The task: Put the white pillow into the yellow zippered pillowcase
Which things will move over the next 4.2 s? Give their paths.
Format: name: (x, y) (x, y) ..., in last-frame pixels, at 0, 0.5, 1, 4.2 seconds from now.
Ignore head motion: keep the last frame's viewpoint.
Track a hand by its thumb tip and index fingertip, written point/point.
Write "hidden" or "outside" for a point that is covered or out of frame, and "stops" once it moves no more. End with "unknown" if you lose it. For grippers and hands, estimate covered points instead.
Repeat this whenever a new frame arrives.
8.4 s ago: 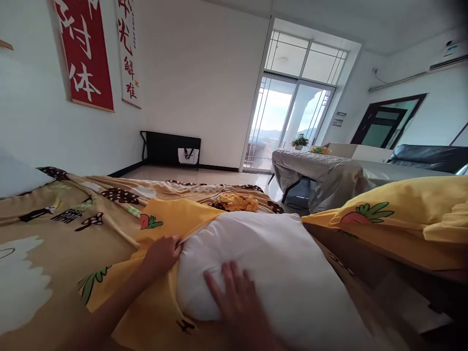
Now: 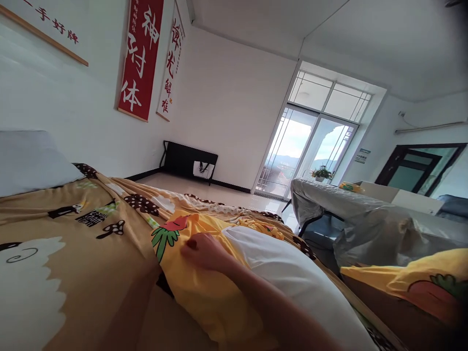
white pillow: (285, 275) (285, 275) (285, 275) (274, 288)
right hand: (186, 248)/(192, 255) (191, 242)/(195, 243) (191, 236)/(194, 241) (247, 297)/(229, 270)

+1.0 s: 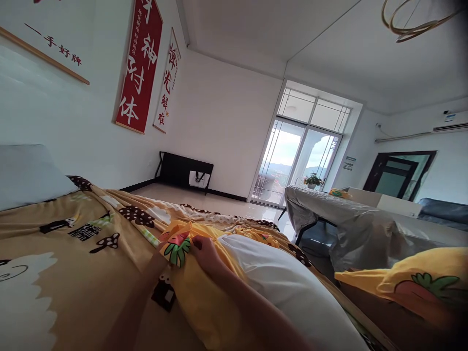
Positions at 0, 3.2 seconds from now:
white pillow: (278, 278) (266, 293)
right hand: (187, 246)/(190, 251) (242, 306)/(224, 279)

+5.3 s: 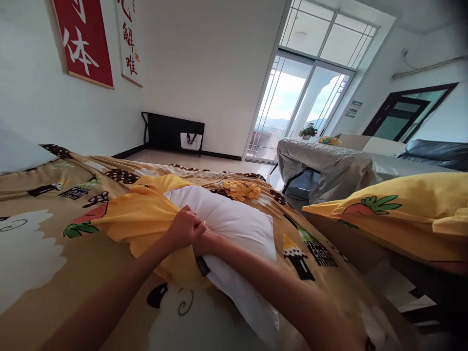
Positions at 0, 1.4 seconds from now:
white pillow: (227, 234) (213, 233)
yellow zippered pillowcase: (150, 222) (138, 233)
left hand: (204, 224)/(194, 236) (145, 265)/(139, 269)
right hand: (187, 245)/(184, 243) (198, 253)/(186, 229)

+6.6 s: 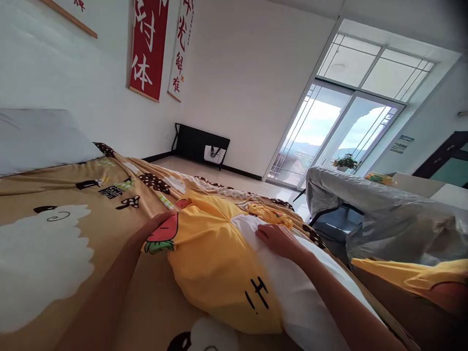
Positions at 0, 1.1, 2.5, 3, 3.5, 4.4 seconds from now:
white pillow: (285, 273) (280, 258) stops
yellow zippered pillowcase: (216, 261) (209, 254) (218, 254) (215, 254) (216, 256) (212, 255)
left hand: (175, 209)/(178, 221) (179, 221)/(179, 215) (192, 222)/(194, 216) (191, 219)/(194, 215) (189, 221)/(192, 217) (182, 219)/(185, 215)
right hand: (256, 230)/(260, 240) (190, 194)/(190, 199) (191, 217)/(190, 221) (185, 213)/(192, 216) (185, 219)/(193, 220) (181, 210)/(189, 213)

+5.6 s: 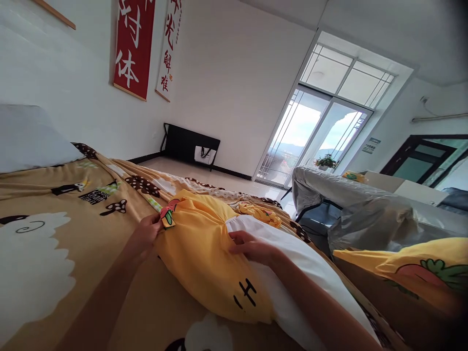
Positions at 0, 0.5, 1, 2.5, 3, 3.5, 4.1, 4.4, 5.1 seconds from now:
white pillow: (282, 268) (282, 268) (282, 268) (263, 276) (268, 276) (280, 257) (309, 271) (303, 264) (290, 250)
yellow zippered pillowcase: (205, 253) (213, 245) (194, 251) hidden (189, 247) (184, 234) (177, 212) (178, 213) (202, 206)
right hand: (228, 248)/(229, 249) (232, 214)/(236, 221) (216, 251)/(221, 257) (247, 225)/(250, 226) (271, 207)/(269, 212) (260, 243)/(254, 234) (258, 262)/(254, 249) (262, 236)/(264, 213) (252, 217)/(247, 215)

